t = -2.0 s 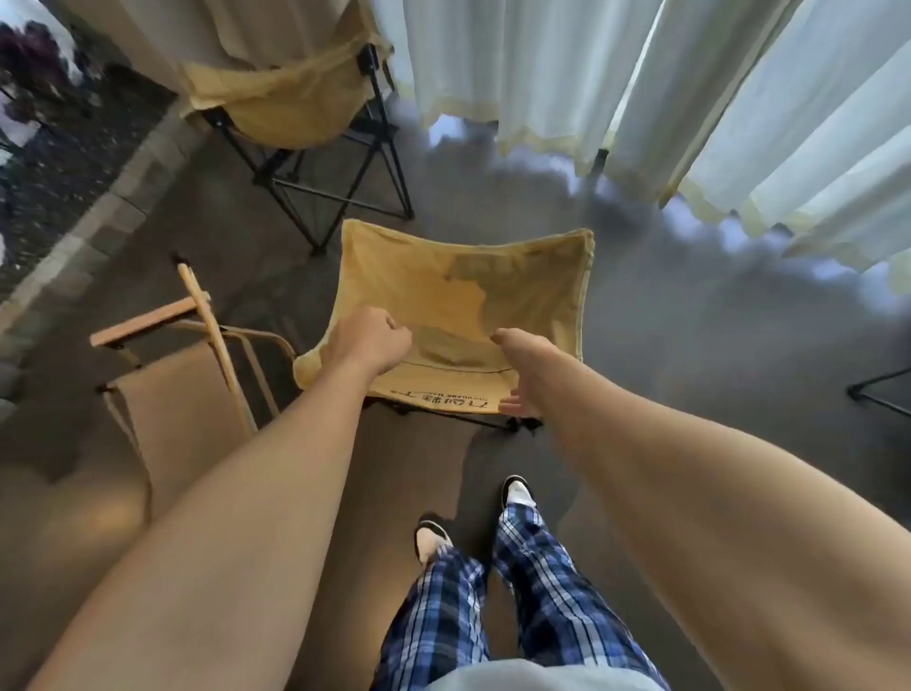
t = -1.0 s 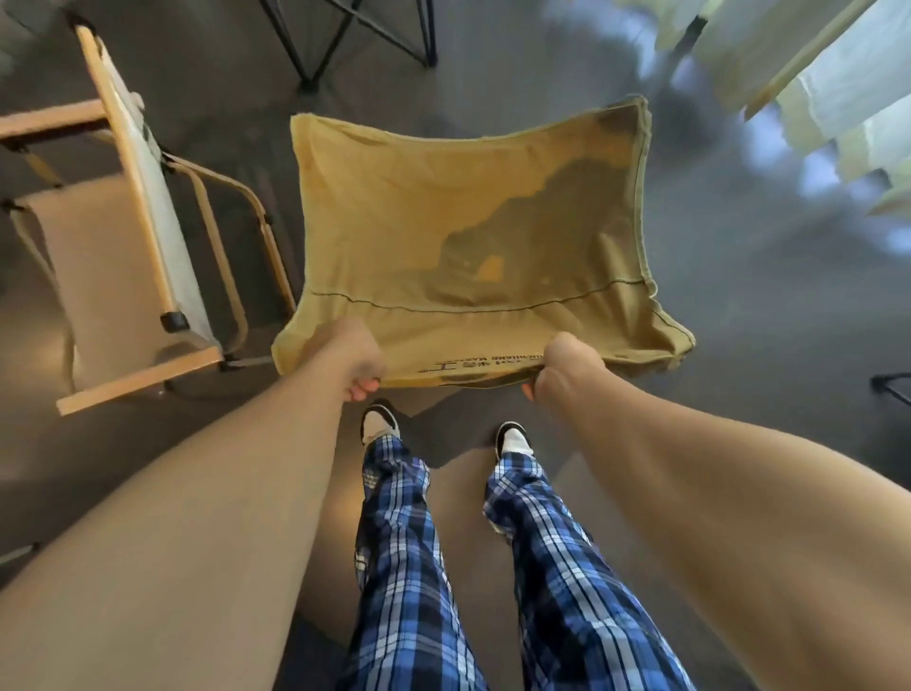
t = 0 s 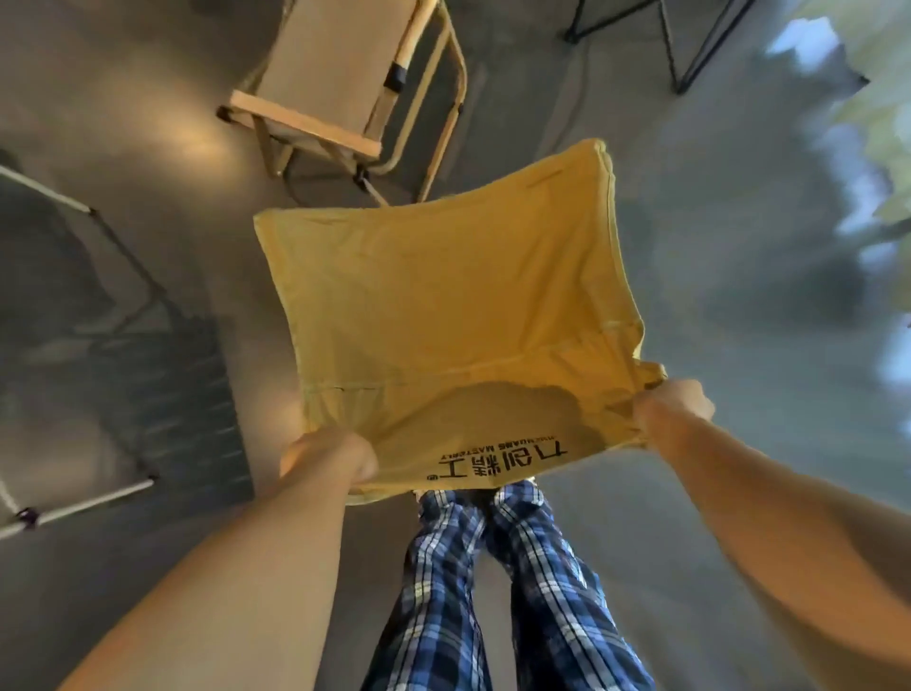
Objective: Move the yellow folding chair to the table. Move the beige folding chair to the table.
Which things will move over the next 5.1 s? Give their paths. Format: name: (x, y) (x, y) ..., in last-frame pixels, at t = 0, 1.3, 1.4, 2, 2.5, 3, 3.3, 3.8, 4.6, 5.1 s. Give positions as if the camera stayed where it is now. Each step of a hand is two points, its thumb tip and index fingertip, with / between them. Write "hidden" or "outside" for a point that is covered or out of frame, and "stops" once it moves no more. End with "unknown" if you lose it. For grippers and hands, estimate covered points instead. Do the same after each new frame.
yellow folding chair: (458, 335) (123, 417) (109, 410) (83, 416) (95, 419) (75, 302) stops
beige folding chair with wooden armrests: (349, 78) (349, 78) (349, 78) (349, 78) (349, 78) (349, 78) (365, 91) (363, 101) (372, 114) (301, 80)
left hand: (350, 466)/(339, 465) (189, 557)/(211, 575) (179, 550)/(203, 567) (154, 542)/(165, 559) (92, 464)/(102, 490) (185, 1)/(199, 28) outside outside outside/(435, 13) outside
right hand: (657, 401)/(656, 405) (149, 240)/(170, 221) (131, 233)/(155, 219) (90, 234)/(103, 221) (38, 218)/(91, 208) outside outside outside outside outside

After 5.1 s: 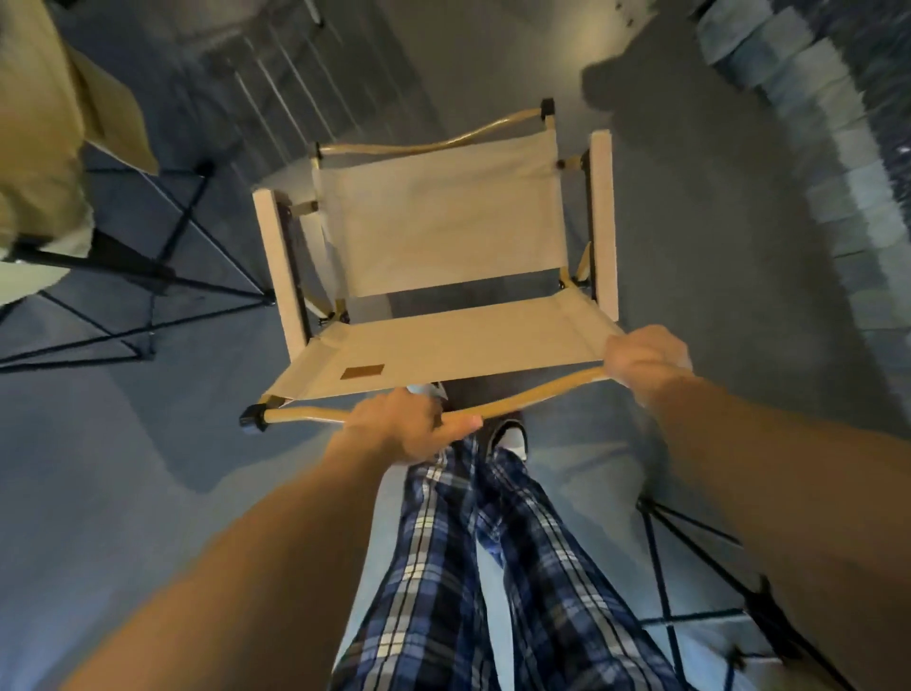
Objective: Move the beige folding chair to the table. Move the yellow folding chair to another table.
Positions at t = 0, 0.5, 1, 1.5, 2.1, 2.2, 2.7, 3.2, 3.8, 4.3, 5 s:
beige folding chair with wooden armrests: (441, 278) (358, 155) (306, 56) (271, 25) outside stops
yellow folding chair: (740, 606) (740, 606) (740, 606) (740, 606) (740, 606) (740, 606) (740, 606) outside outside outside outside
left hand: (476, 416)/(427, 441) (408, 236)/(357, 274) (367, 130)/(325, 183) (369, 124)/(325, 179) (432, 27)/(420, 58) (499, 33)/(479, 65) outside outside outside outside/(830, 649) outside
right hand: (618, 344)/(626, 359) (543, 139)/(561, 155) (494, 46)/(508, 57) (484, 37)/(497, 49) (494, 17)/(513, 26) (547, 37)/(561, 54) outside outside outside outside outside

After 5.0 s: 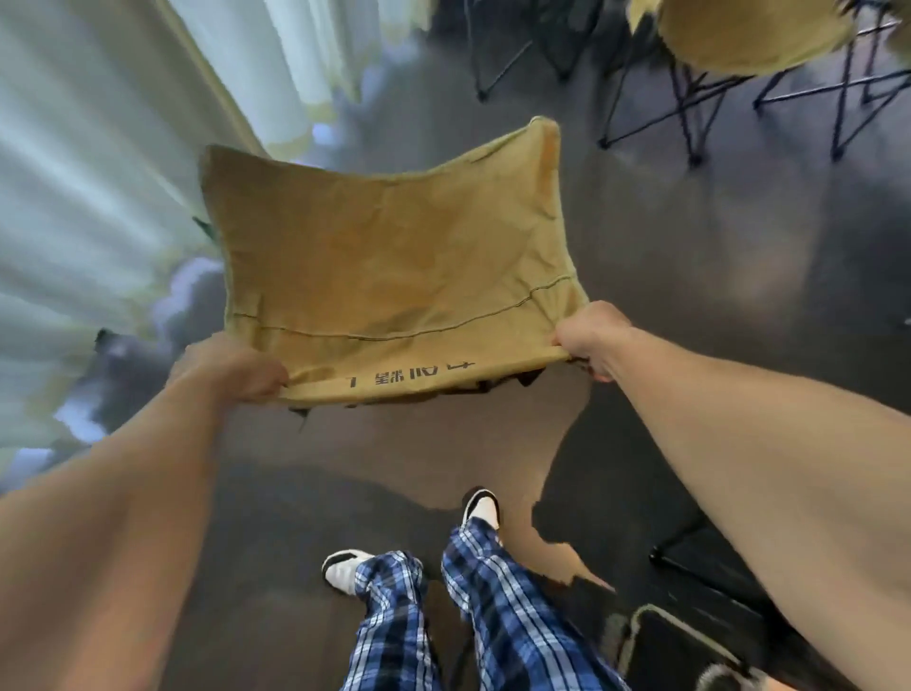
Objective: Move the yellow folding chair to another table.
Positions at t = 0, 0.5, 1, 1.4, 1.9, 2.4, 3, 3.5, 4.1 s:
yellow folding chair: (399, 271) (783, 106) outside outside outside outside outside outside outside
left hand: (295, 379)/(253, 372) (631, 124)/(616, 99) outside outside outside outside outside outside outside
right hand: (559, 339)/(567, 340) outside outside outside outside outside outside outside outside

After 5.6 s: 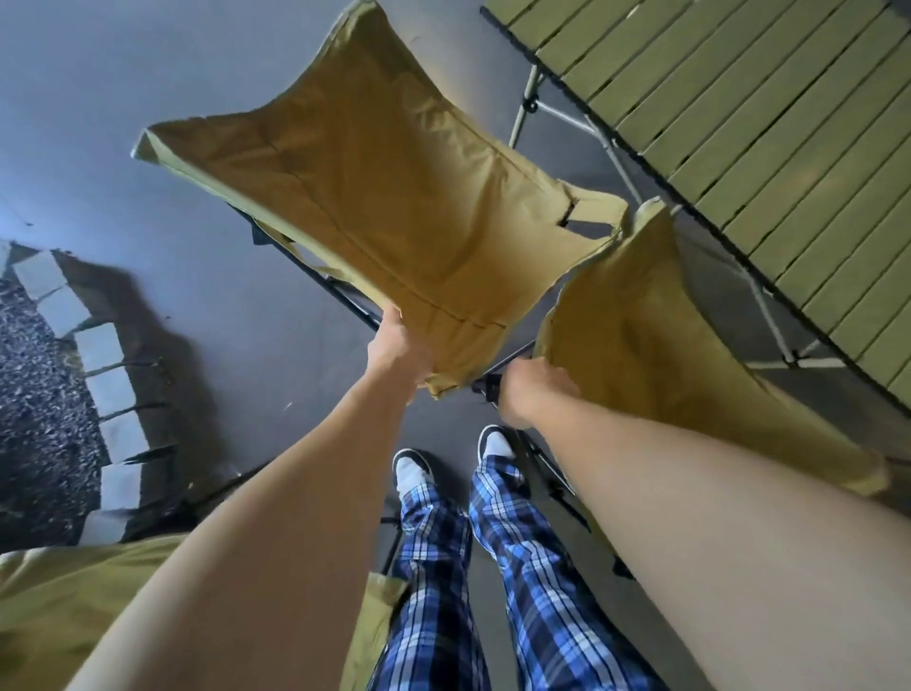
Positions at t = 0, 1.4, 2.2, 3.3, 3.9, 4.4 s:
yellow folding chair: (391, 207) (405, 182) (432, 192) stops
yellow folding chair: (100, 613) (100, 613) (100, 613) outside outside outside
left hand: (415, 327)/(420, 304) (435, 365)/(432, 341) (233, 496)/(236, 508) outside (78, 672)/(88, 657) (187, 578)/(192, 562)
right hand: (530, 390)/(527, 375) (532, 446)/(535, 428) (299, 505)/(314, 486) outside outside (112, 550)/(99, 504)

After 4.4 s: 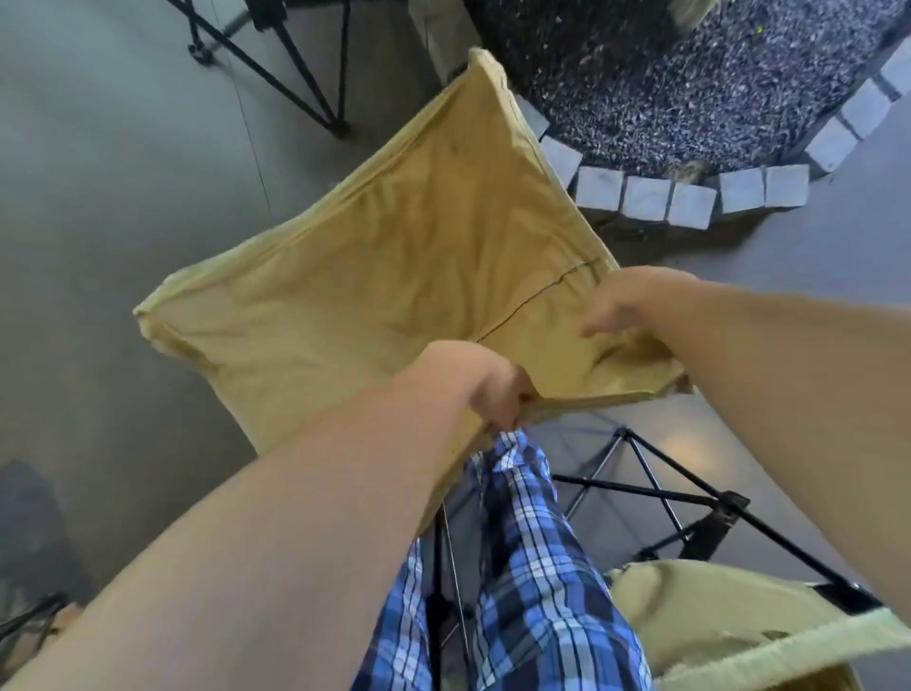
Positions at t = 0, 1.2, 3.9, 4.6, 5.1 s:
yellow folding chair: (413, 278) (333, 320) outside outside outside
left hand: (512, 424)/(521, 425) (289, 485)/(258, 494) outside outside outside
right hand: (566, 340)/(602, 310) (492, 395)/(525, 373) outside outside outside

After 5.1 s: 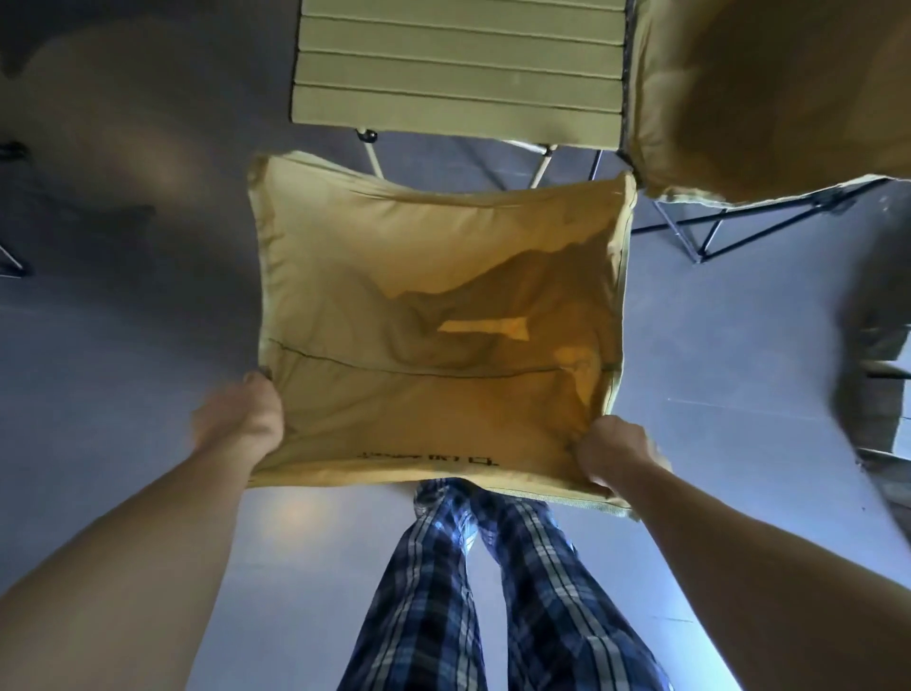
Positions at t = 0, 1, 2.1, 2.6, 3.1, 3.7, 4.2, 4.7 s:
left hand: (253, 387)/(250, 382) (333, 368)/(331, 374) outside outside outside outside outside outside
right hand: (593, 438)/(597, 442) (575, 403)/(579, 402) outside outside outside outside outside outside

